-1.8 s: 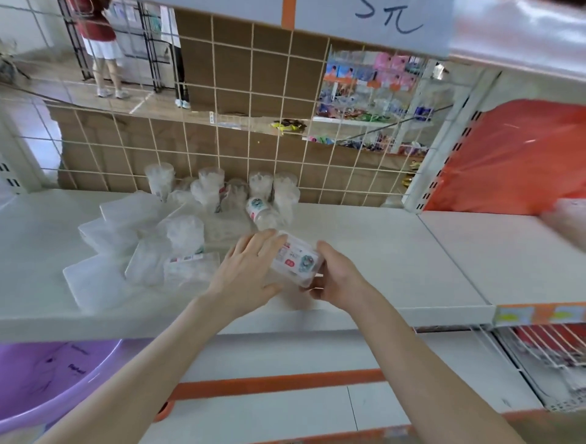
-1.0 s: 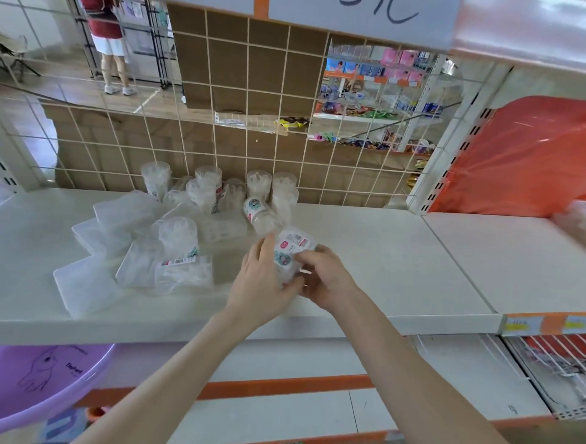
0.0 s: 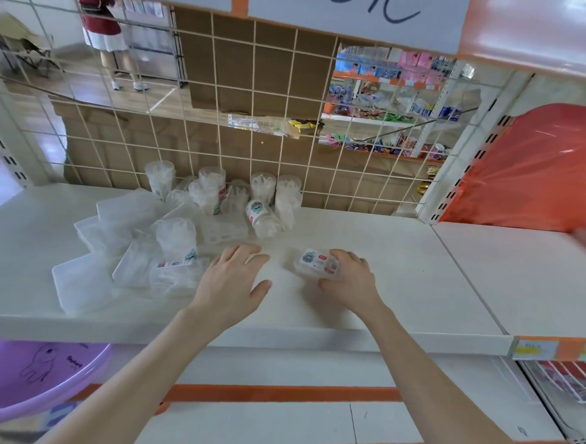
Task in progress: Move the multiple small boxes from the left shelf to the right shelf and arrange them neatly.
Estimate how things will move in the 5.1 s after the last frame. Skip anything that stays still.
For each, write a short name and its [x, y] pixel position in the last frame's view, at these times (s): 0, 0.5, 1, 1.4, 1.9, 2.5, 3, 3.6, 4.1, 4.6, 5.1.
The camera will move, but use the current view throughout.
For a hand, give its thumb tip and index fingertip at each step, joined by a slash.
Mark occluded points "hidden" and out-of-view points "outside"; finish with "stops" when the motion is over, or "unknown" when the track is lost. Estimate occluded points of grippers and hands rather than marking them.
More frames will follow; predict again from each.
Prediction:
small clear plastic box with label: [224, 229] [224, 229] [224, 232] [237, 257] [244, 245] [245, 240] [279, 262] [383, 296] stops
left hand: [271, 275]/[268, 249] [202, 270]/[195, 249] [189, 271]/[184, 250] [194, 275]/[190, 252] [199, 278]/[197, 254] [234, 267]/[211, 216] [278, 282]/[266, 262] [361, 304]/[361, 276] [311, 302]/[293, 271] [159, 304]/[142, 275] [134, 284]/[126, 256]
right hand: [321, 281]/[328, 249] [261, 255]/[263, 228] [225, 243]/[217, 217] [249, 268]/[231, 240] [246, 249]/[246, 240] [262, 227]/[237, 246] [285, 268]/[280, 245] [386, 314]/[381, 277] [352, 286]/[350, 256] [196, 292]/[190, 254] [183, 282]/[179, 256]

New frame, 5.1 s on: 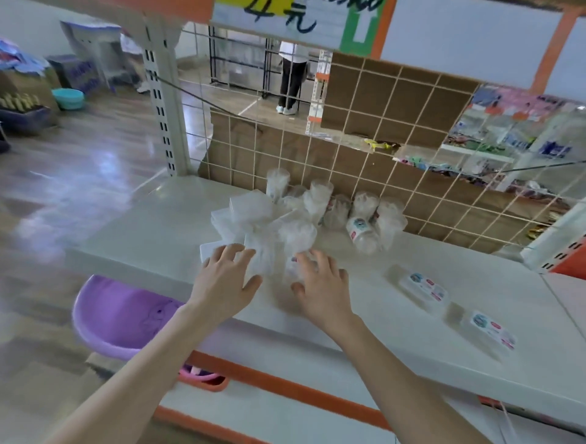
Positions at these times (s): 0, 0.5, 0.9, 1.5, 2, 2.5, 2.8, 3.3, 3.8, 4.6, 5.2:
small clear plastic box with label: [489, 334] [489, 334] [489, 334] [489, 334] [489, 334] [489, 334] [489, 334] [489, 333] [477, 333] outside outside
small clear plastic box with label: [260, 251] [256, 241] [260, 240] [269, 252] [278, 246] [340, 303] [407, 313] [543, 358] outside outside outside
small clear plastic box: [302, 268] [338, 264] [341, 265] [345, 267] [345, 267] [345, 267] [345, 267] [345, 267] [345, 267] hidden hidden
left hand: [258, 273]/[251, 247] [281, 265]/[261, 249] [268, 238]/[264, 250] [254, 226]/[269, 249] [270, 235]/[270, 231] [346, 280]/[351, 282] [408, 302]/[402, 281] [499, 340]/[501, 312] [478, 345]/[501, 316] outside outside
right hand: [295, 280]/[293, 256] [328, 270]/[334, 249] [314, 261]/[322, 238] [275, 277]/[283, 236] [284, 280]/[298, 244] [339, 319]/[349, 270] [404, 336]/[417, 294] [536, 373]/[549, 337] [585, 393]/outside outside outside

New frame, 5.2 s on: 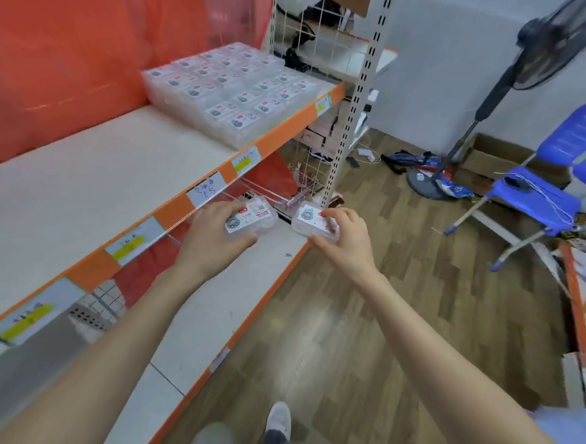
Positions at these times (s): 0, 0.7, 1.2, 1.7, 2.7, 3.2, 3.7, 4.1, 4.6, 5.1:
small clear plastic box with label: [250, 217] [276, 121] [243, 88] [260, 74] [266, 82] stops
small clear plastic box with label: [316, 222] [313, 135] [277, 84] [284, 62] [287, 71] stops
left hand: [254, 236]/[245, 208] [282, 128]/[272, 114] [249, 93]/[238, 75] [266, 78]/[252, 58] [284, 90]/[267, 74] [285, 90]/[267, 73] [284, 89]/[266, 73] [285, 88]/[267, 71] [285, 88]/[266, 69] [279, 87]/[258, 70]
right hand: [311, 236]/[320, 213] [310, 145]/[317, 129] [276, 93]/[277, 76] [287, 70]/[284, 54] [295, 80]/[283, 71] [291, 77]/[278, 69] [291, 77]/[277, 68] [291, 78]/[279, 68] [288, 78]/[276, 69] [282, 74]/[272, 63]

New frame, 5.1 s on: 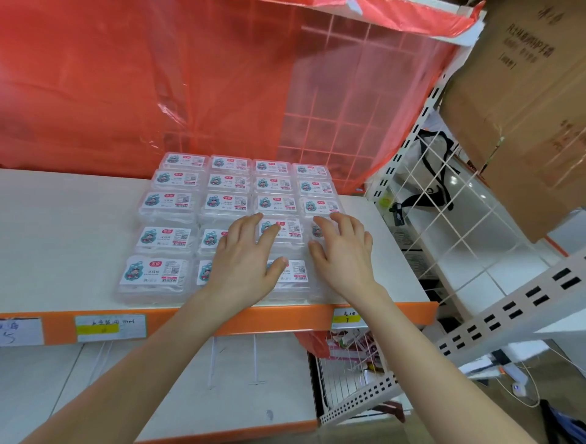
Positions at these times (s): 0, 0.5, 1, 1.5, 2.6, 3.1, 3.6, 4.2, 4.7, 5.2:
left hand: [284, 255]/[276, 217] [236, 246]/[222, 214] [58, 284]/[47, 250] outside unknown
right hand: [314, 240]/[316, 217] [280, 223]/[282, 197] [125, 254]/[126, 222] outside outside outside outside outside outside outside

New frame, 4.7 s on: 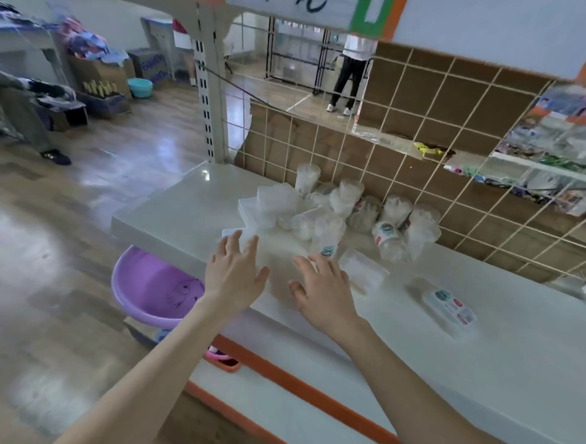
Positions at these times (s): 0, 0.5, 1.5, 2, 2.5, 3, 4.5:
small clear plastic box with label: [450, 310] [450, 310] [450, 310] [452, 308] [439, 312] [458, 341] outside
small clear plastic box with label: [237, 239] [246, 235] [382, 300] [525, 362] [547, 378] [543, 376] outside
left hand: [267, 262]/[252, 230] [245, 218]/[251, 227] [373, 277]/[374, 271] [469, 341]/[477, 312] [439, 321]/[467, 300] [481, 364]/[482, 324] outside
right hand: [291, 277]/[294, 253] [284, 260]/[291, 240] [370, 322]/[392, 280] [514, 381]/[532, 349] [553, 399]/[555, 371] [547, 403]/[554, 376] outside

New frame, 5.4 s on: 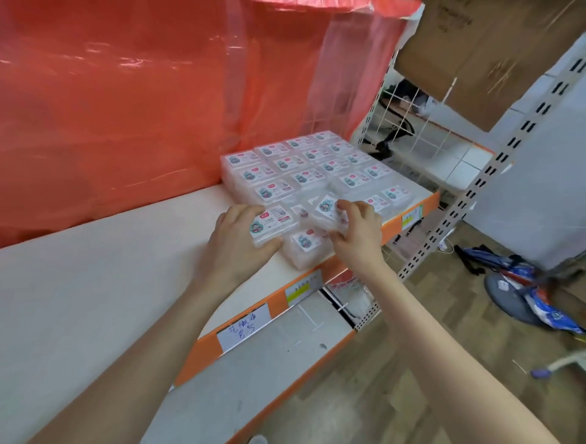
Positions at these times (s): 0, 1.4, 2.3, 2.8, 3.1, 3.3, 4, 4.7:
small clear plastic box with label: [271, 224] [303, 218] [296, 216] [295, 212] stops
small clear plastic box with label: [331, 211] [330, 201] [324, 196] [329, 196] [326, 196] [323, 197] [323, 197] hidden
left hand: [277, 240]/[263, 208] [317, 239]/[304, 229] [293, 232]/[300, 214] [298, 226]/[295, 212] [327, 233]/[305, 225] [323, 240]/[304, 225] [285, 250]/[254, 234] outside
right hand: [335, 232]/[338, 202] [336, 219]/[323, 201] [333, 198]/[329, 182] [341, 194]/[328, 191] [337, 197]/[327, 190] [334, 198]/[327, 190] [310, 206]/[301, 190] outside

